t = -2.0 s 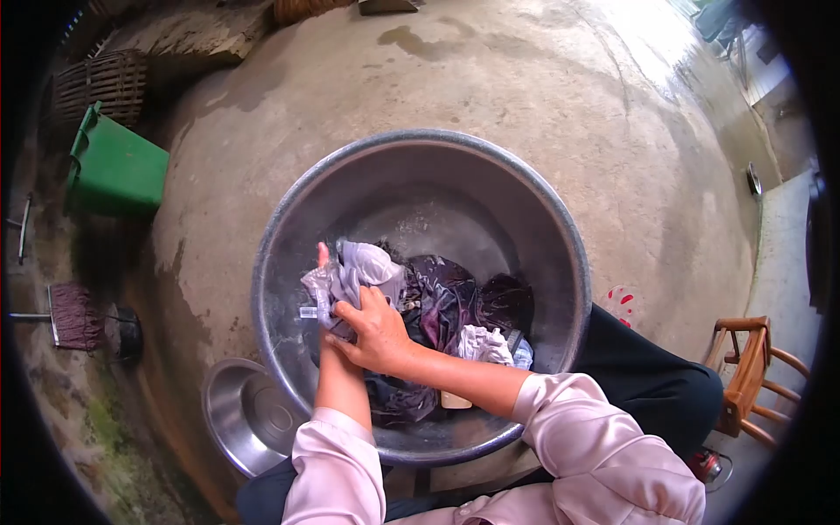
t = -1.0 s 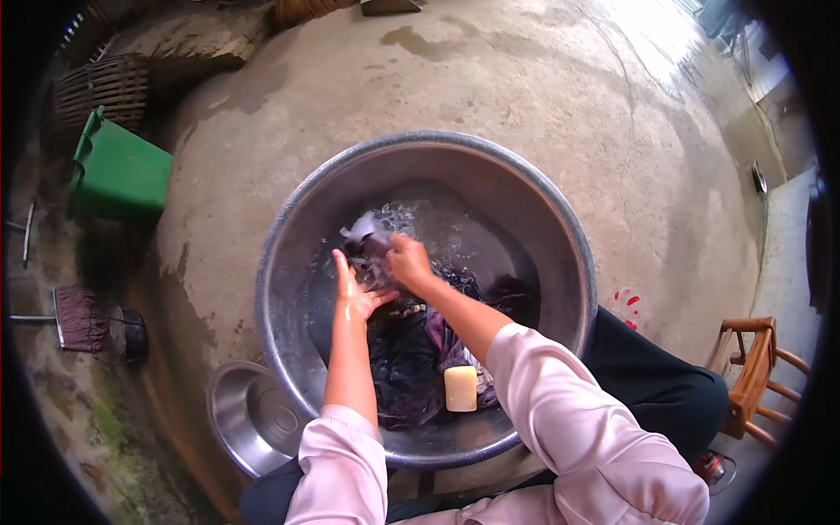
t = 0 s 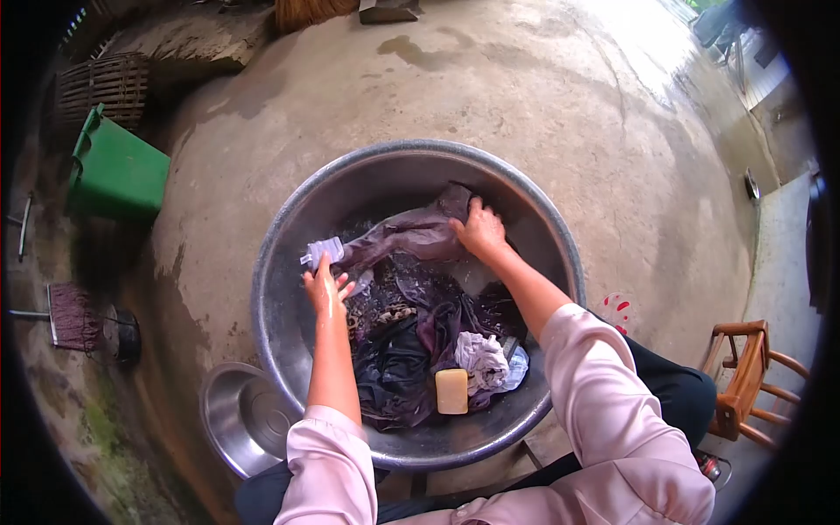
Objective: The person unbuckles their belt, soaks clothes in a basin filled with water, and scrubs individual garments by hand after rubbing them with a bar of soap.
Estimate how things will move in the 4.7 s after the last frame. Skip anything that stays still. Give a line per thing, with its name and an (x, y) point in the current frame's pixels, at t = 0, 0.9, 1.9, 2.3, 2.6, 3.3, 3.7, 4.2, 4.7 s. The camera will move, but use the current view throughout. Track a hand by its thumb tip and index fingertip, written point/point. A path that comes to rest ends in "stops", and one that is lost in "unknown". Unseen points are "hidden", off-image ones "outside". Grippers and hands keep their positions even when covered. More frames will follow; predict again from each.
lavender-gray undergarment: (400, 234) (388, 259) (387, 231) (427, 269) (404, 250) (369, 377) (402, 368) (437, 419) (418, 365)
left hand: (325, 252)/(321, 261) (354, 267)/(348, 270) (394, 263)/(401, 239) (374, 302)/(376, 301) (357, 300)/(401, 306) (332, 349)/(378, 323) (372, 390)/(409, 353) (393, 421)/(455, 391) (450, 374)/(439, 357)
right hand: (455, 219)/(473, 214) (416, 240)/(407, 226) (387, 224)/(398, 217) (454, 263)/(464, 256) (419, 245)/(431, 247) (375, 363)/(390, 353) (393, 298)/(388, 302) (475, 357)/(405, 356) (387, 335)/(387, 319)

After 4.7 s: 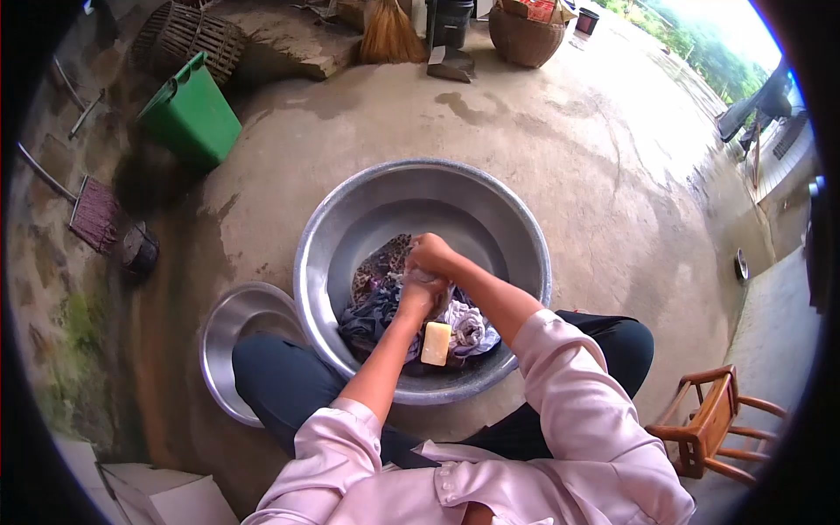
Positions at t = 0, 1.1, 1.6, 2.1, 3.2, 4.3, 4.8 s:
lavender-gray undergarment: (425, 280) (445, 267) (432, 281) (395, 267) hidden (274, 334) (274, 334)
pale pink underwear: (466, 325) (466, 325) (466, 325) (466, 325) (466, 310) (435, 242) (426, 240)
left hand: (448, 275)/(442, 270) (429, 244)/(466, 258) (451, 282)/(443, 277) (413, 283)/(379, 277) (266, 253)/(260, 256) (399, 239)/(404, 245) (396, 233)/(403, 247)
right hand: (409, 258)/(410, 253) (443, 206)/(441, 215) (408, 263)/(411, 261) (410, 240)/(411, 237) (478, 291)/(472, 289) (435, 265)/(432, 260) (425, 245)/(428, 239)

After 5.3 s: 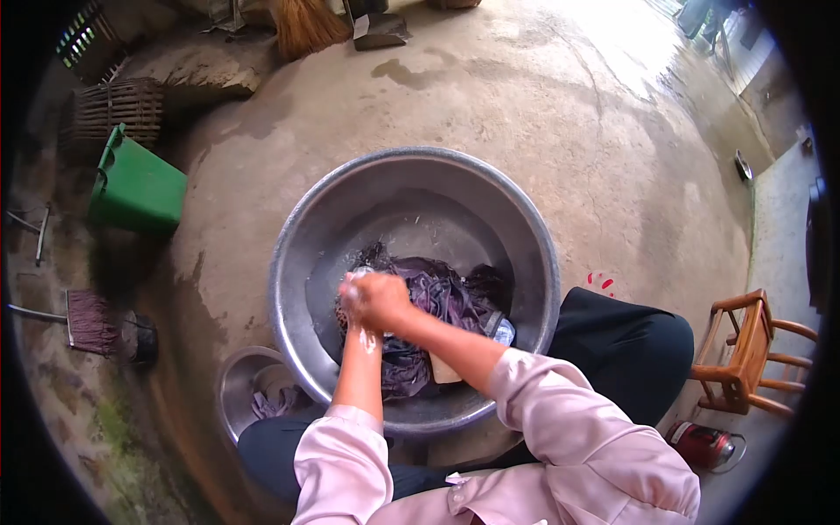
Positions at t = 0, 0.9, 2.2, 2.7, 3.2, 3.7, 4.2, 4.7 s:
pale pink underwear: (360, 280) (406, 349) (398, 370) (400, 368) (393, 383) (412, 379) (396, 361) (404, 344)
left hand: (340, 275)/(366, 274) (357, 338)/(348, 341) (348, 336)/(346, 337) (346, 321)/(348, 314) (352, 316)/(357, 314) (378, 324)/(382, 325) (324, 320)/(324, 312) (306, 327)/(304, 317)
right hand: (343, 291)/(355, 289) (418, 269)/(415, 282) (400, 308)/(404, 290) (403, 304)/(405, 293) (385, 328)/(403, 330) (417, 305)/(427, 290) (427, 312)/(431, 304) (457, 275)/(452, 264)

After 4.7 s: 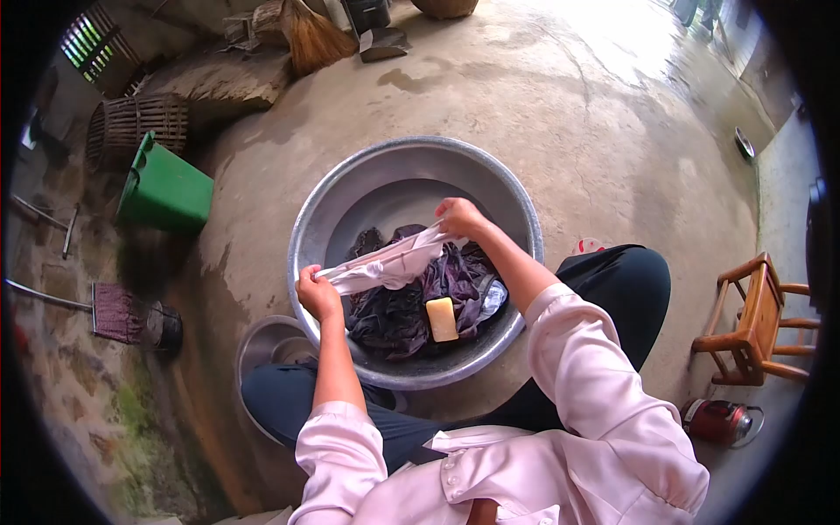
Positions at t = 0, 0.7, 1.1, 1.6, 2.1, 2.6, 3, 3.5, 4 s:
pale pink underwear: (387, 264) (376, 273) (357, 289) (362, 302) (367, 302) (373, 304) (379, 306) (392, 317) (392, 317)
yellow soap bar: (441, 319) (441, 319) (441, 319) (437, 312) (429, 313) (450, 328) (482, 266) hidden hidden
left hand: (316, 277)/(316, 268) (313, 277)/(307, 273) (351, 279)/(356, 270) (381, 264)/(382, 258) (395, 267)/(394, 258) (386, 272)/(403, 262) (377, 271)/(406, 267) (371, 267)/(413, 248) (367, 270)/(404, 253)
right hand: (442, 229)/(438, 221) (383, 251)/(387, 255) (344, 326)/(339, 306) (422, 331)/(432, 304) (428, 324)/(439, 301) (433, 317)/(436, 298) (473, 247)/(469, 249) (385, 261)/(391, 242) (365, 276)/(369, 248)

